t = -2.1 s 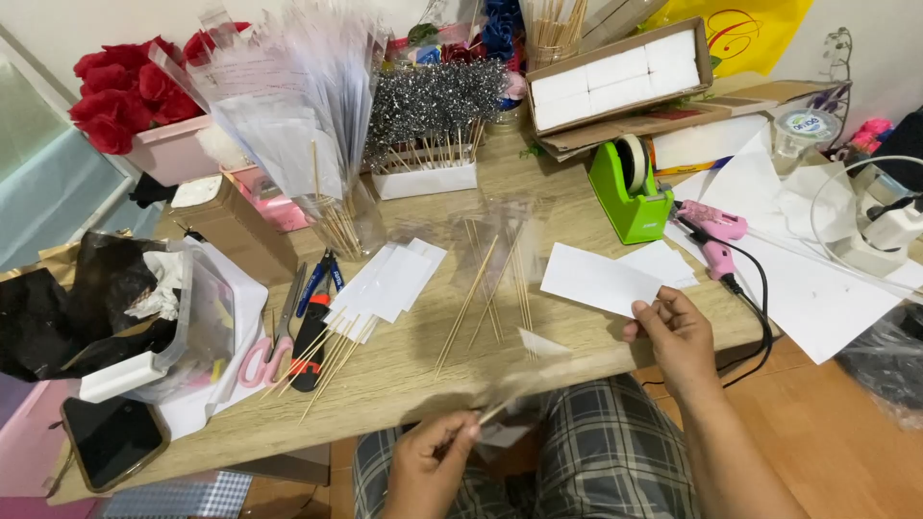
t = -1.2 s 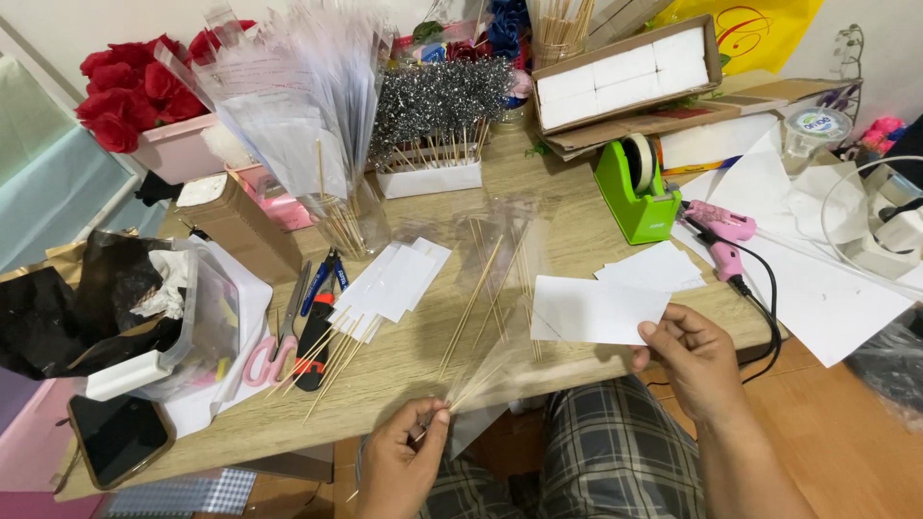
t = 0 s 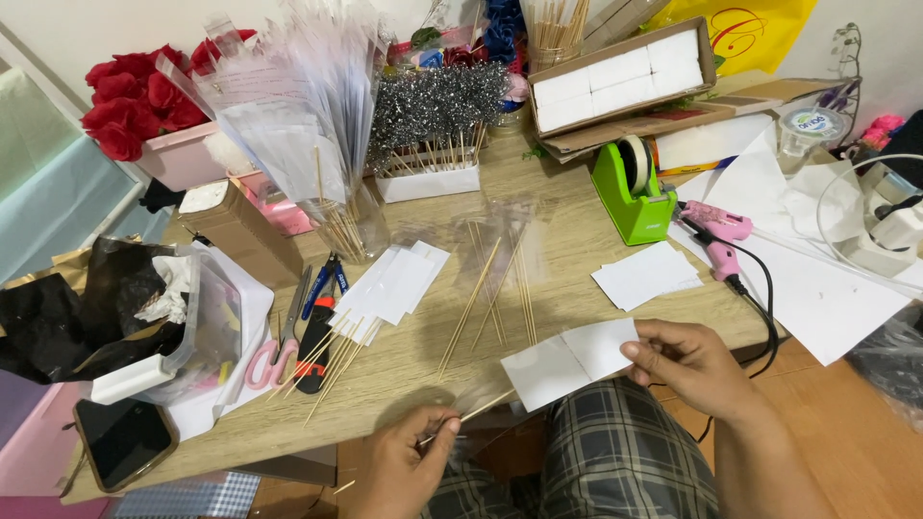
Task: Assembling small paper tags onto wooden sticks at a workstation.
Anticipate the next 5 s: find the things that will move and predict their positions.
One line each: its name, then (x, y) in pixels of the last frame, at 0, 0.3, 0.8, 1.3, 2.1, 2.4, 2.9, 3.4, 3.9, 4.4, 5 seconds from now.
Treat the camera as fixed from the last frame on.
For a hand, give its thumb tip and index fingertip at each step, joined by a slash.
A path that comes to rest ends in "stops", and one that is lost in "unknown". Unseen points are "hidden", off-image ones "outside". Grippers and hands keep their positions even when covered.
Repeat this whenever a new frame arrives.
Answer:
wooden stick with clear sleeve: (487, 405) (489, 413) (487, 412) (490, 417) (488, 427) (485, 431) (487, 432) (483, 431) (488, 432) (519, 456) (548, 451)
blank white paper tag: (571, 363) (547, 386) (552, 379) (557, 388) (542, 412) (535, 418) (537, 425) (532, 423) (537, 425) (576, 448) (606, 439)
left hand: (453, 425)/(458, 420) (468, 424)/(471, 418) (465, 424)/(467, 417) (468, 429)/(471, 424) (482, 435)/(476, 443) (484, 436)/(485, 434) (482, 436)/(483, 430) (480, 434)/(475, 431) (483, 434)/(480, 431) (527, 458)/(525, 449) (559, 454)/(559, 439)
right hand: (628, 353)/(618, 353) (596, 375)/(576, 358) (608, 375)/(594, 361) (610, 376)/(610, 373) (613, 397)/(601, 383) (602, 406)/(587, 384) (601, 414)/(584, 395) (596, 422)/(577, 399) (607, 430)/(584, 401) (659, 447)/(631, 415) (689, 429)/(667, 406)

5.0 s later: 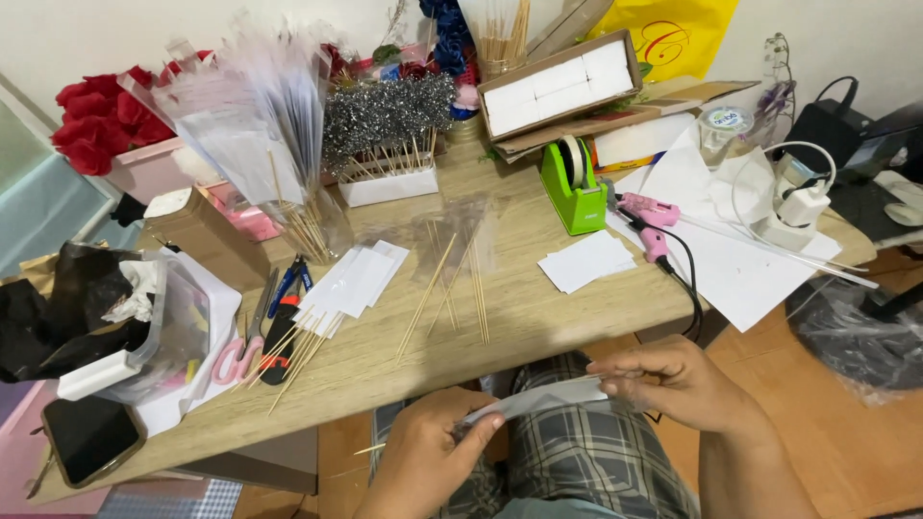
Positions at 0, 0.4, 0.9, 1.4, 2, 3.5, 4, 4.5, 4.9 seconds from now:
wooden stick with clear sleeve: (485, 414) (479, 408) (474, 394) (409, 344) (336, 296) (315, 306) stops
blank white paper tag: (537, 399) (528, 393) (522, 383) (438, 331) (356, 273) (335, 286) stops
wooden stick with clear sleeve: (428, 291) (428, 291) (428, 291) (428, 291) (428, 291) (414, 278) (422, 318) (413, 341) (410, 349)
white paper tag with printed text: hidden hidden hidden hidden (573, 268) (597, 271) (566, 276) (532, 292) (528, 297)
stack of white paper tags: (586, 261) (586, 261) (586, 261) (586, 261) (597, 253) (563, 253) stops
left hand: (494, 415)/(497, 404) (487, 410)/(491, 399) (485, 396)/(484, 378) (389, 357)/(396, 353) (366, 311)/(355, 296) (390, 316)/(401, 284) (399, 345)/(406, 334) (380, 376)/(387, 359) (377, 389)/(384, 370)
right hand: (613, 388)/(594, 370) (605, 381)/(585, 368) (593, 376)/(578, 359) (551, 300)/(544, 282) (544, 290)/(553, 263) (629, 285)/(611, 275) (598, 294)/(610, 289) (563, 297)/(564, 287) (558, 303)/(559, 293)

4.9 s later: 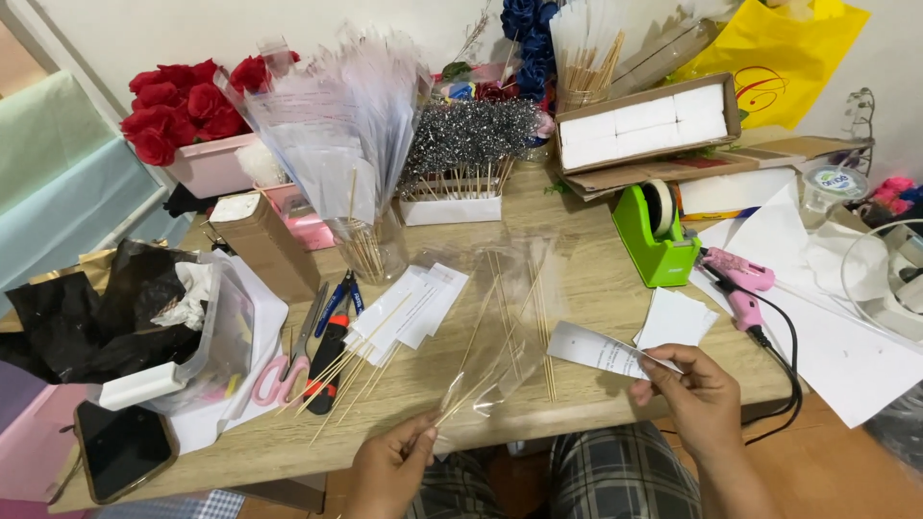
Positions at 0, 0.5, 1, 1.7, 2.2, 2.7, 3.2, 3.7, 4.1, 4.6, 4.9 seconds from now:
wooden stick with clear sleeve: (470, 392) (488, 399) (499, 408) (513, 415) (513, 413) (506, 418) (503, 423) (512, 419) (511, 424) (519, 430) (519, 424)
white paper tag with printed text: (609, 353) (610, 358) (610, 363) (624, 361) (626, 378) (630, 382) (633, 382) (639, 379) (635, 383) (597, 392) (593, 376)
left hand: (432, 434)/(439, 411) (447, 440)/(454, 417) (457, 445)/(463, 415) (468, 442)/(472, 411) (459, 437)/(464, 408) (455, 440)/(461, 410) (450, 446)/(458, 413) (455, 440)/(463, 412) (458, 442)/(464, 413) (485, 442)/(488, 413) (490, 441)/(495, 415)
right hand: (644, 366)/(646, 355) (648, 372)/(648, 361) (648, 376)/(650, 361) (657, 376)/(651, 370) (661, 385)/(657, 390) (665, 386)/(657, 384) (667, 386)/(665, 390) (673, 384)/(669, 387) (671, 384)/(666, 389) (637, 398)/(625, 352) (660, 382)/(666, 359)

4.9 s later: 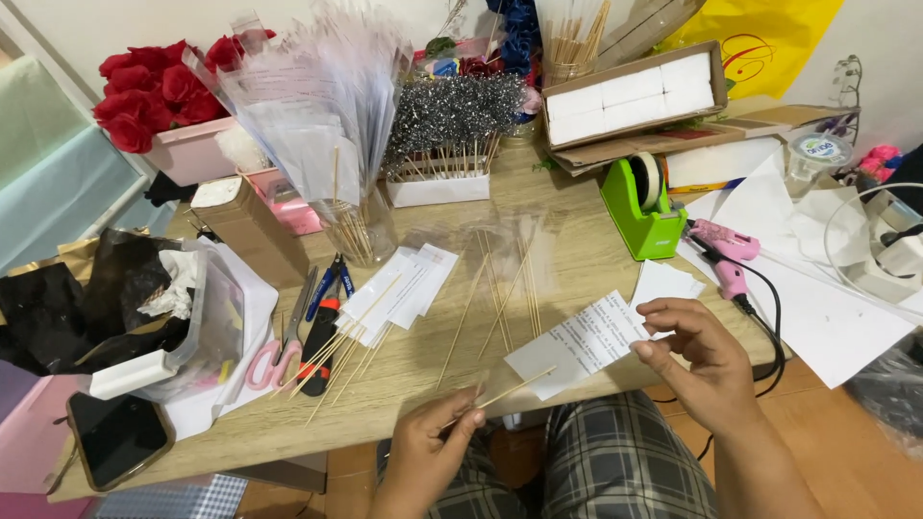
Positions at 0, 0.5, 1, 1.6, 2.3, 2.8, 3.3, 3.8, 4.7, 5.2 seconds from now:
wooden stick with clear sleeve: (505, 394) (510, 398) (504, 406) (501, 396) (367, 311) (364, 318) stops
white paper tag with printed text: (577, 346) (578, 348) (556, 368) (532, 379) (386, 282) (385, 291) stops
wooden stick with clear sleeve: (511, 291) (511, 291) (511, 291) (511, 291) (511, 291) (514, 283) (490, 315) (469, 347) (489, 365) (490, 375)
stack of white paper tags: (666, 284) (666, 284) (666, 284) (666, 284) (661, 295) (659, 302) (662, 302) (659, 308) (655, 306) (651, 306)
left hand: (479, 413)/(483, 388) (484, 419)/(486, 395) (488, 422)/(489, 395) (486, 407)/(489, 399) (416, 335)/(403, 294) (482, 339)/(488, 331) (441, 360)/(462, 344) (432, 381)/(421, 365) (484, 423)/(472, 377) (456, 402)/(471, 388)
right hand: (642, 349)/(648, 326) (630, 353)/(636, 320) (613, 369)/(613, 341) (593, 398)/(580, 356) (636, 349)/(642, 325) (656, 367)/(649, 337) (669, 375)/(658, 334) (629, 360)/(644, 332) (640, 358)/(643, 335) (658, 358)/(654, 332)

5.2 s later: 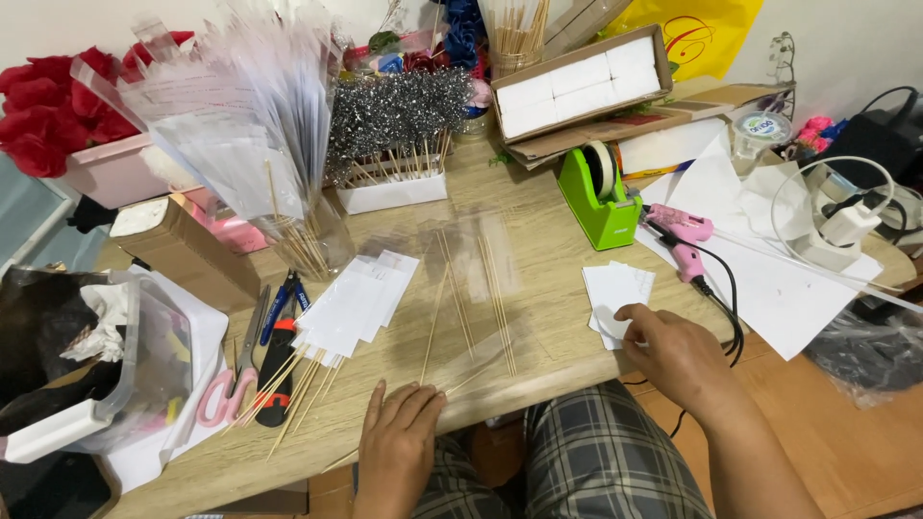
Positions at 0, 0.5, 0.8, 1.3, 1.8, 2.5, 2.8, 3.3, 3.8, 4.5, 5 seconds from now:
wooden stick with clear sleeve: (461, 383) (456, 375) (455, 373) (444, 374) (445, 401) (451, 410) (451, 406) (446, 405) (421, 403) (430, 398) (438, 403)
white paper tag with faint markings: hidden (607, 306) (606, 305) (605, 303) (611, 303) (620, 321) (624, 329) (621, 335) (571, 345) (574, 335) (573, 332)
left hand: (430, 415)/(444, 398) (417, 401)/(428, 388) (412, 402)/(419, 388) (406, 403)/(409, 392) (431, 414)/(417, 391) (430, 414)/(434, 405) (433, 410)/(437, 404) (427, 412)/(427, 398) (395, 429)/(405, 407) (403, 417)/(412, 397) (412, 417)/(419, 399)
right hand: (628, 347)/(623, 322) (600, 338)/(615, 313) (615, 339)/(617, 308) (620, 338)/(614, 297) (634, 321)/(631, 292) (670, 327)/(677, 308) (663, 328)/(691, 299) (657, 329)/(676, 302) (604, 339)/(604, 331) (615, 333)/(620, 319) (613, 325)/(619, 318)

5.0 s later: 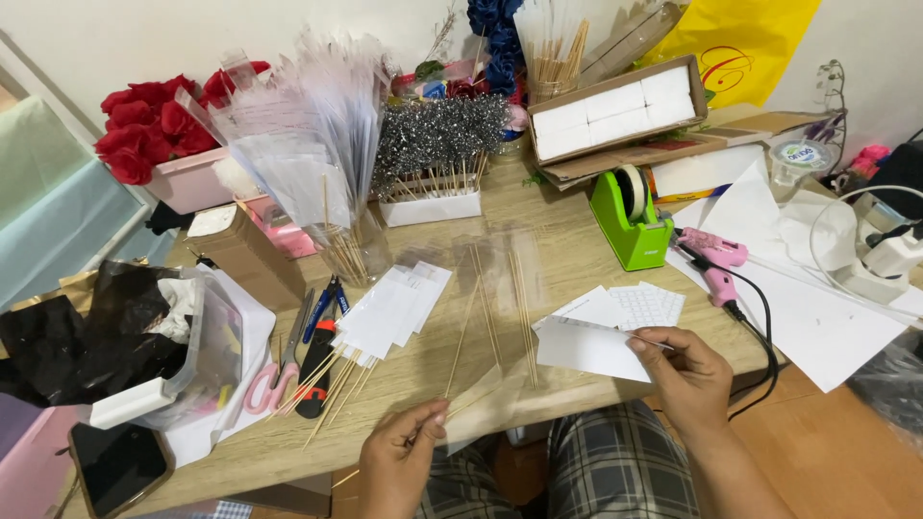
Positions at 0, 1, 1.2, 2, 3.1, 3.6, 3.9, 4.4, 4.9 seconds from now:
wooden stick with clear sleeve: (461, 408) (466, 421) (469, 419) (485, 416) (490, 413) (493, 416) (497, 421) (355, 347) (370, 335)
white paper tag with faint markings: (596, 349) (611, 372) (607, 377) (566, 374) (536, 383) (539, 391) (527, 403) (370, 313) (384, 309)
left hand: (437, 420)/(444, 404) (440, 424)/(441, 405) (445, 425)/(445, 407) (464, 424)/(464, 404) (470, 422)/(468, 401) (476, 424)/(472, 405) (483, 426)/(477, 401) (357, 374)/(357, 351) (405, 358)/(393, 331)
right hand: (636, 344)/(642, 338) (642, 357)/(645, 346) (637, 362)/(636, 348) (632, 370)/(636, 348) (592, 400)/(593, 365) (606, 393)/(602, 365) (593, 410)/(584, 387) (580, 360)/(594, 305) (600, 355)/(612, 307)

